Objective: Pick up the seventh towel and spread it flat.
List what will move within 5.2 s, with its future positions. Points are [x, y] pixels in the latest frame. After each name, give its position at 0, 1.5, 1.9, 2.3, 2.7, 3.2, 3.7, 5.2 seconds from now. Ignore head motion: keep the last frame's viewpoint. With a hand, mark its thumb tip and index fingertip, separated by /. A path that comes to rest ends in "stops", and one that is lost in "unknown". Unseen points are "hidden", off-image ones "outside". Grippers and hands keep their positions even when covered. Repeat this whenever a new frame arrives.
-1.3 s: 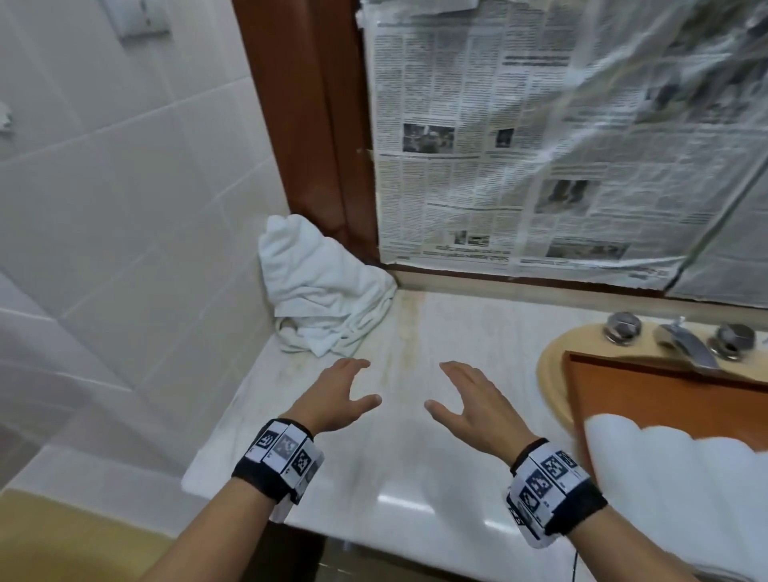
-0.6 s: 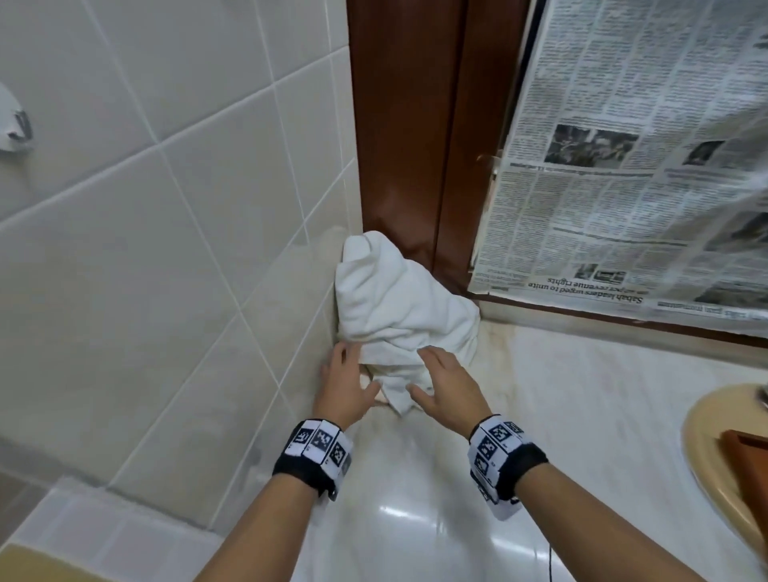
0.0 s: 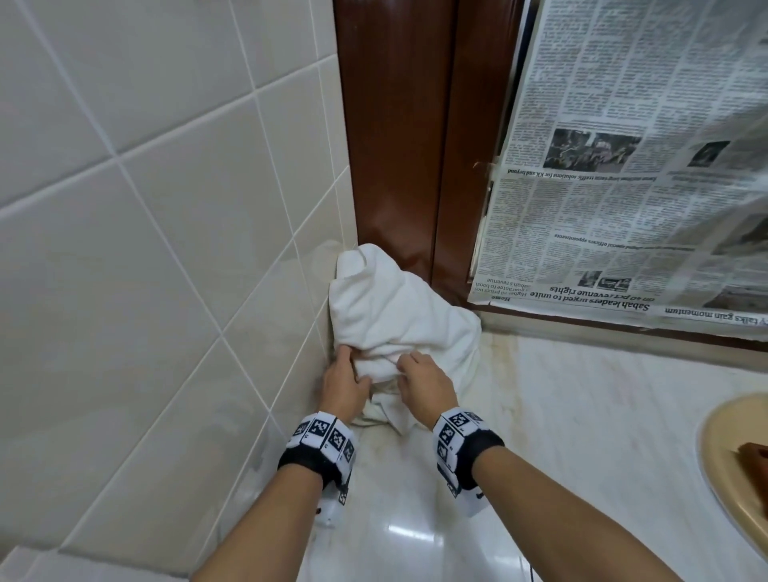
white hand towel: [390, 348] outside outside [495, 548] outside outside outside outside
left hand: [363, 381]/[357, 355] outside outside [450, 486]/[442, 485] [457, 539]/[443, 551] outside outside outside
right hand: [404, 378]/[402, 373] outside outside [550, 543]/[537, 530] outside outside outside outside

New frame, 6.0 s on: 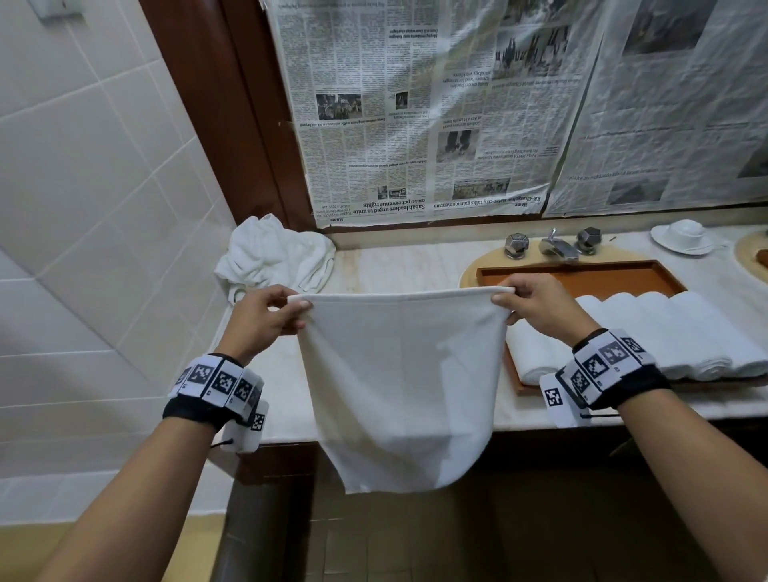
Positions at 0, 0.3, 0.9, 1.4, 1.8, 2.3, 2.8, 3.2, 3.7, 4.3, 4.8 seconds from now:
white hand towel: [402, 386] [395, 373] [378, 336] [390, 324] [394, 330] [390, 320] [390, 324] [393, 339] stops
left hand: [308, 302]/[304, 305] [304, 285]/[300, 290] [306, 231]/[301, 236] [326, 233]/[324, 237] [337, 255]/[338, 258] [369, 273]/[365, 265] [355, 280]/[346, 274] [348, 296]/[339, 288] [346, 334]/[339, 319] [345, 348]/[336, 330] [344, 327]/[334, 323]
right hand: [495, 298]/[496, 302] [479, 281]/[486, 286] [454, 221]/[463, 229] [450, 229]/[453, 230] [440, 252]/[441, 252] [399, 273]/[405, 260] [416, 276]/[425, 267] [424, 294]/[433, 283] [433, 326]/[443, 311] [436, 338]/[448, 325] [438, 320]/[454, 312]

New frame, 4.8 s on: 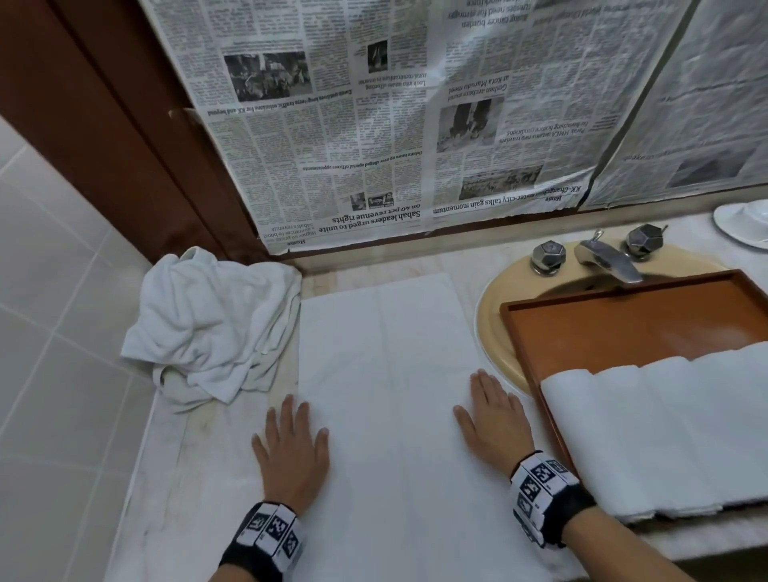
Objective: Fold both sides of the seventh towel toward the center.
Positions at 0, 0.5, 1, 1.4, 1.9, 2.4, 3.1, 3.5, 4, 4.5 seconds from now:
white hand towel: [402, 438] [401, 407] [405, 396] [405, 400] [401, 405] [365, 403] stops
left hand: [324, 428]/[310, 407] [446, 305]/[456, 294] [451, 302]/[456, 305] [442, 300]/[448, 302] [439, 289]/[444, 290] [327, 322]/[332, 323] [326, 310]/[321, 302] [318, 311]/[318, 303] [333, 318]/[334, 301] [336, 336]/[335, 311]
right hand: [458, 403]/[476, 376] [472, 396]/[469, 375] [463, 378]/[473, 363] [473, 357]/[475, 365] [461, 346]/[465, 355] [340, 369]/[339, 370] [325, 387]/[340, 382] [315, 381]/[323, 384] [348, 321]/[356, 308] [367, 342]/[372, 317]

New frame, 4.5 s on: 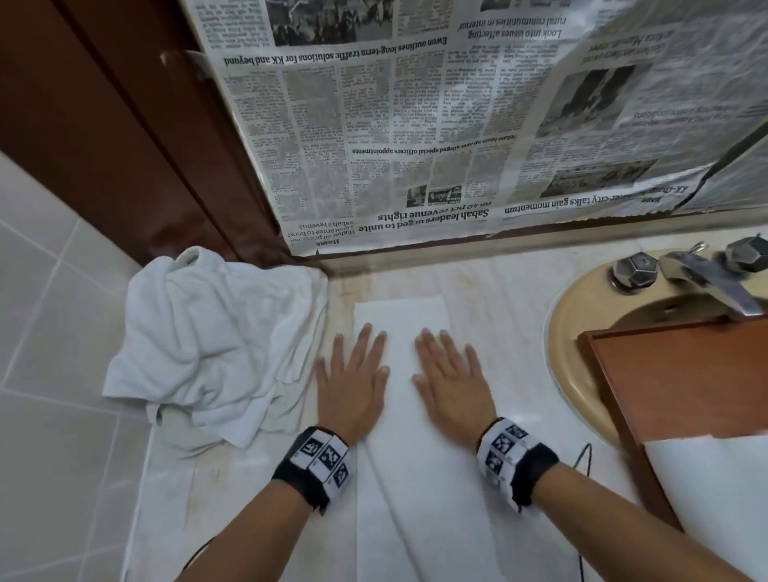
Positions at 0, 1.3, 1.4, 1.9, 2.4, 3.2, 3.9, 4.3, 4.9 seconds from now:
white hand towel: [414, 450] [441, 452] [443, 441] [450, 421] [455, 462] [447, 468] [444, 462] [446, 461] [460, 442]
left hand: [381, 365]/[377, 331] [389, 388]/[382, 354] [392, 370]/[384, 338] [391, 329]/[385, 305] [411, 378]/[420, 371] [378, 409]/[388, 398] [381, 404]/[374, 370] [412, 433]/[407, 395] [411, 366]/[398, 335]
right hand: [420, 374]/[422, 339] [465, 410]/[464, 363] [463, 390]/[464, 347] [454, 340]/[458, 305] [485, 439]/[493, 438] [397, 537]/[397, 533] [486, 403]/[490, 367] [476, 441]/[474, 396] [479, 359]/[477, 327]

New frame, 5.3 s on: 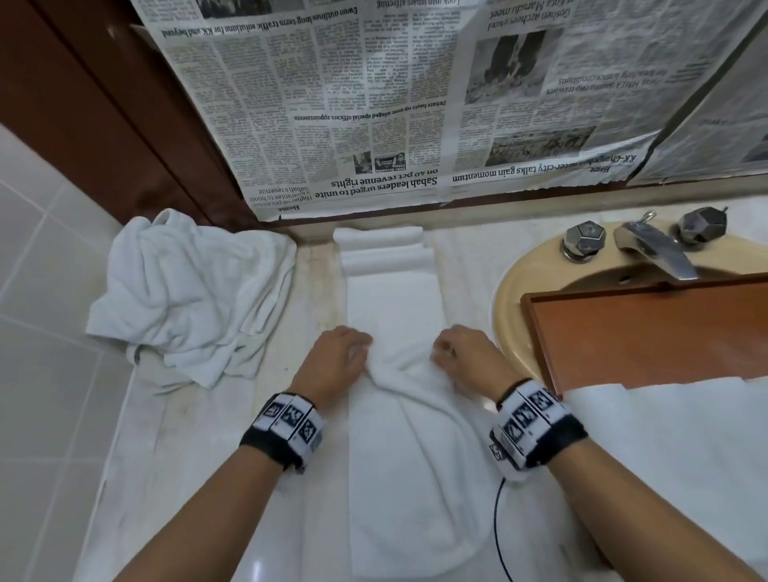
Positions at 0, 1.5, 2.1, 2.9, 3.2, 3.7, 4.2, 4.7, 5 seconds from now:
white hand towel: [408, 396] [387, 421] [385, 424] [387, 423] [391, 423] [396, 429] [396, 394] [396, 375] [394, 375]
left hand: [365, 348]/[369, 341] [342, 414]/[342, 395] [338, 419]/[341, 398] [364, 424]/[365, 387] [353, 431]/[354, 392] [381, 456]/[368, 407] [379, 372]/[371, 345] [365, 343]/[359, 315] [379, 381]/[376, 349]
right hand: [434, 351]/[435, 350] [328, 508]/[345, 510] [333, 498]/[343, 502] [377, 434]/[384, 390] [433, 427]/[442, 394] [416, 464]/[425, 410] [409, 374]/[415, 359] [417, 339]/[415, 312] [408, 384]/[406, 350]

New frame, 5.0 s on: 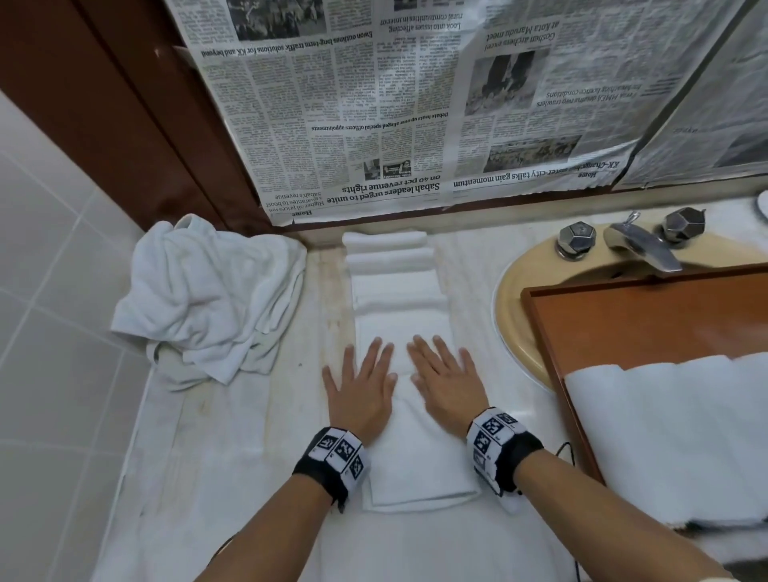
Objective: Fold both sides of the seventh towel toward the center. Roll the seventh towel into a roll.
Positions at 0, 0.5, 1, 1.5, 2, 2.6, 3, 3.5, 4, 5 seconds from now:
white hand towel: [404, 366] [405, 370] [407, 386] [404, 394] [402, 402] [409, 394] [411, 406] [412, 408] [410, 398] [414, 407]
left hand: [390, 372]/[386, 342] [382, 428]/[376, 392] [391, 479]/[369, 440] [368, 503]/[359, 481] [390, 537]/[369, 479] [381, 466]/[372, 423] [403, 497]/[390, 447] [400, 448]/[391, 409] [384, 376]/[375, 344] [397, 540]/[397, 480]
right hand: [418, 373]/[414, 344] [440, 454]/[434, 408] [434, 492]/[434, 438] [429, 515]/[446, 449] [454, 518]/[459, 460] [459, 440]/[473, 403] [433, 488]/[448, 436] [424, 458]/[416, 410] [419, 376]/[414, 344] [481, 522]/[466, 480]

